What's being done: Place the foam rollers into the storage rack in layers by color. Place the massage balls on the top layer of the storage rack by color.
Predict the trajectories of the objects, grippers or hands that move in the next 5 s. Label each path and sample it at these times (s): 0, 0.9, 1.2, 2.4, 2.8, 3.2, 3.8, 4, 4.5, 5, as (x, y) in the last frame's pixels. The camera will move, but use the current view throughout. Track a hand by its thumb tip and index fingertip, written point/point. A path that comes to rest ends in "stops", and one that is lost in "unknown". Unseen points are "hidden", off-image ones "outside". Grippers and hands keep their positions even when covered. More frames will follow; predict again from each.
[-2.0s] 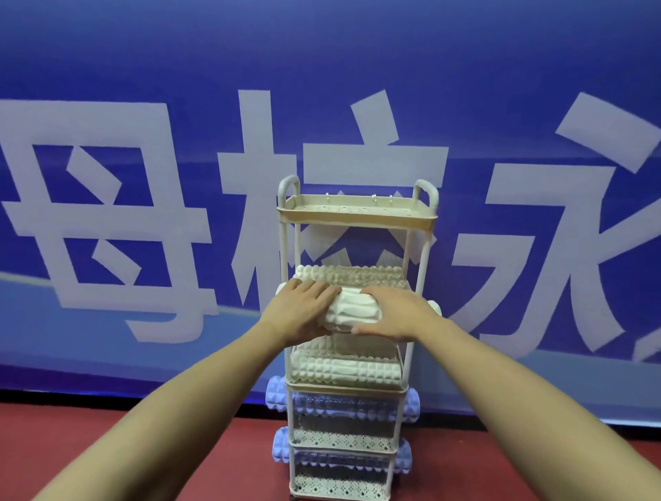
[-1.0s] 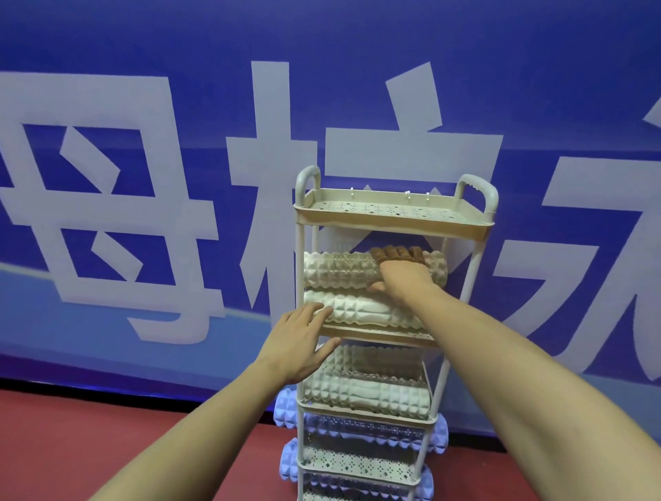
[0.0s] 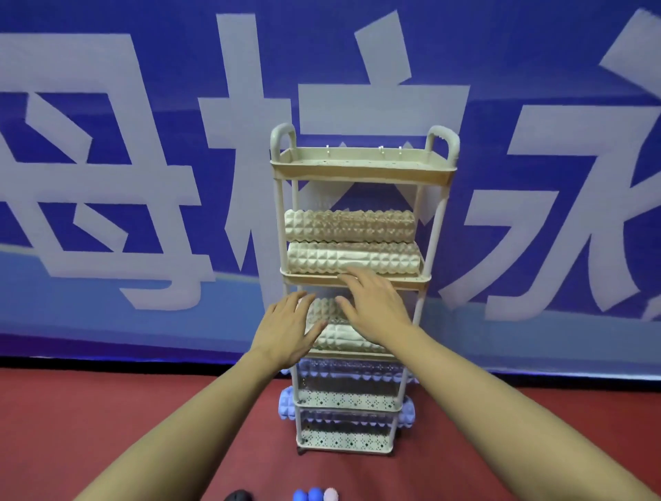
blue spiky massage ball: hidden outside outside (294, 486) (306, 401) (314, 300) (340, 148) (340, 160) (337, 153) (337, 153)
pink spiky massage ball: hidden hidden outside hidden hidden hidden (314, 137) (312, 142) (308, 155) (308, 155)
blue spiky massage ball: hidden outside outside (336, 490) (342, 407) (358, 290) (372, 150) (362, 160) stops
left hand: (324, 319)/(312, 295) outside/(294, 487) outside (301, 475)/(289, 497) (312, 397)/(300, 409) (321, 302)/(305, 302) (348, 147)/(330, 142) (345, 155)/(329, 151) (341, 180)/(327, 160) (324, 313)/(315, 287)
right hand: (338, 294)/(340, 273) outside/(349, 498) outside (329, 492)/(338, 490) (334, 409)/(342, 399) (351, 295)/(361, 277) (365, 155)/(377, 138) (363, 159)/(366, 150) (367, 185)/(375, 165) (343, 321)/(346, 300)

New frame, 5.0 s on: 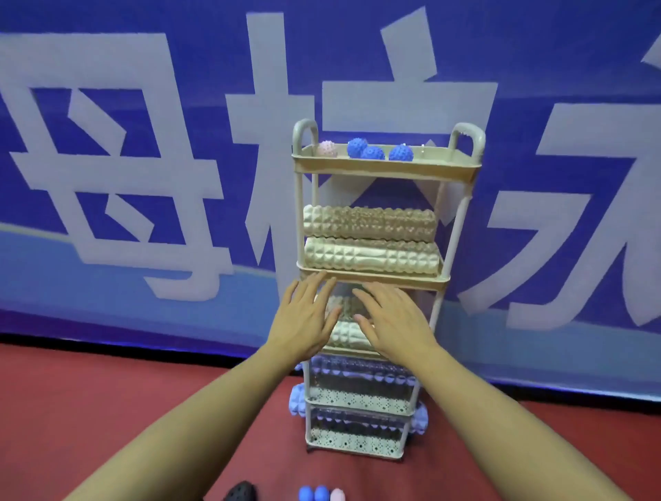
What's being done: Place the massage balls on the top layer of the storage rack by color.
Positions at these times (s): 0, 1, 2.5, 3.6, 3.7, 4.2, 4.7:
blue spiky massage ball: (321, 494) (321, 494) (337, 394) (371, 137) (368, 142) (349, 153) (349, 153)
blue spiky massage ball: (306, 494) (306, 494) (327, 391) (360, 136) (357, 142) hidden hidden
pink spiky massage ball: (338, 495) (338, 495) (367, 396) (409, 143) (396, 156) stops
left hand: (339, 306)/(331, 280) outside/(311, 484) (337, 404)/(339, 384) (372, 147)/(373, 121) (369, 149)/(368, 128) (367, 166)/(361, 140) (332, 352)/(328, 327)
right hand: (358, 315)/(361, 295) outside/(340, 482) (360, 399)/(362, 386) (405, 144)/(410, 137) (394, 152)/(396, 148) (389, 179)/(396, 150) (365, 345)/(369, 320)

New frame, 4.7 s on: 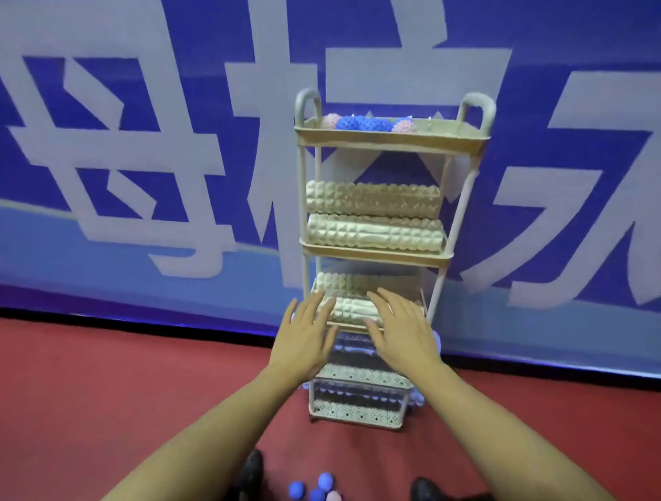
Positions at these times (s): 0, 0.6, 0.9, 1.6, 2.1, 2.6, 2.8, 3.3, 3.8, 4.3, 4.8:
blue spiky massage ball: (317, 496) (317, 496) (317, 496) (317, 496) (312, 495) (319, 444) (317, 414) (337, 293) (360, 125) (349, 110) (353, 110)
pink spiky massage ball: outside outside outside outside outside (337, 464) (339, 431) (366, 298) (414, 123) (414, 117) (422, 118)
blue spiky massage ball: outside outside outside outside outside (352, 466) (355, 433) (385, 302) hidden hidden hidden
left hand: (335, 326)/(331, 301) (300, 483)/(294, 459) outside/(294, 492) outside/(307, 486) outside/(307, 487) (325, 451)/(314, 440) (325, 422)/(313, 411) (347, 304)/(334, 286) (371, 138)/(352, 115) (359, 115)/(339, 103) (360, 115)/(343, 102)
right hand: (367, 318)/(372, 295) (348, 486)/(354, 458) outside/(349, 492) outside outside (337, 464)/(342, 459) (338, 434)/(344, 426) (368, 300)/(368, 285) (417, 121)/(419, 107) (413, 112)/(416, 104) (427, 115)/(431, 101)

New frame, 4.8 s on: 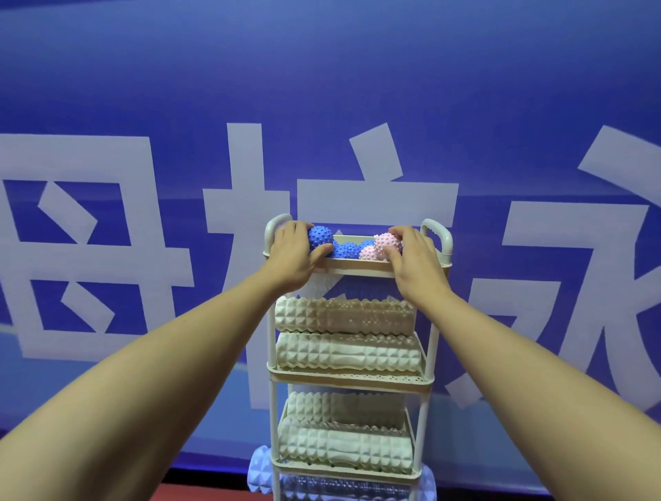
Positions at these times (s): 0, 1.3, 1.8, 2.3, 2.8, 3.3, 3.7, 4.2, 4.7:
blue spiky massage ball: (320, 238) (376, 236) (394, 249) (404, 255) (404, 255) hidden hidden hidden hidden
pink spiky massage ball: (386, 245) hidden hidden (418, 249) stops
left hand: (327, 243)/(311, 229) (379, 250)/(370, 220) (353, 266)/(344, 233) (352, 318)/(341, 283) outside outside outside outside outside
right hand: (390, 245)/(393, 231) (373, 234)/(379, 226) (404, 255)/(404, 253) (377, 315)/(379, 287) outside outside outside outside outside

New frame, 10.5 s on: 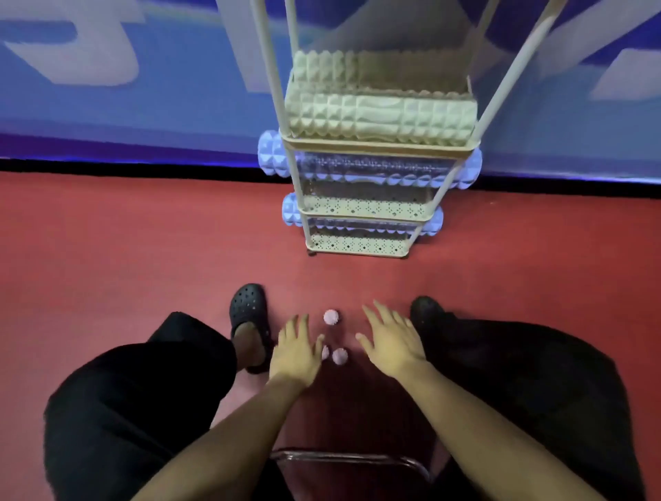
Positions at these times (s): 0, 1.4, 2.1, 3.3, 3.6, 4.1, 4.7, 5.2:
pink spiky massage ball: (332, 317) (343, 292) (417, 109) hidden hidden hidden hidden hidden
pink spiky massage ball: (340, 356) (326, 321) (336, 155) hidden hidden hidden hidden hidden
left hand: (321, 335)/(304, 314) (329, 326)/(323, 312) (345, 169)/(323, 141) unknown
right hand: (358, 331)/(365, 301) (339, 297)/(343, 283) (417, 119)/(424, 68) unknown

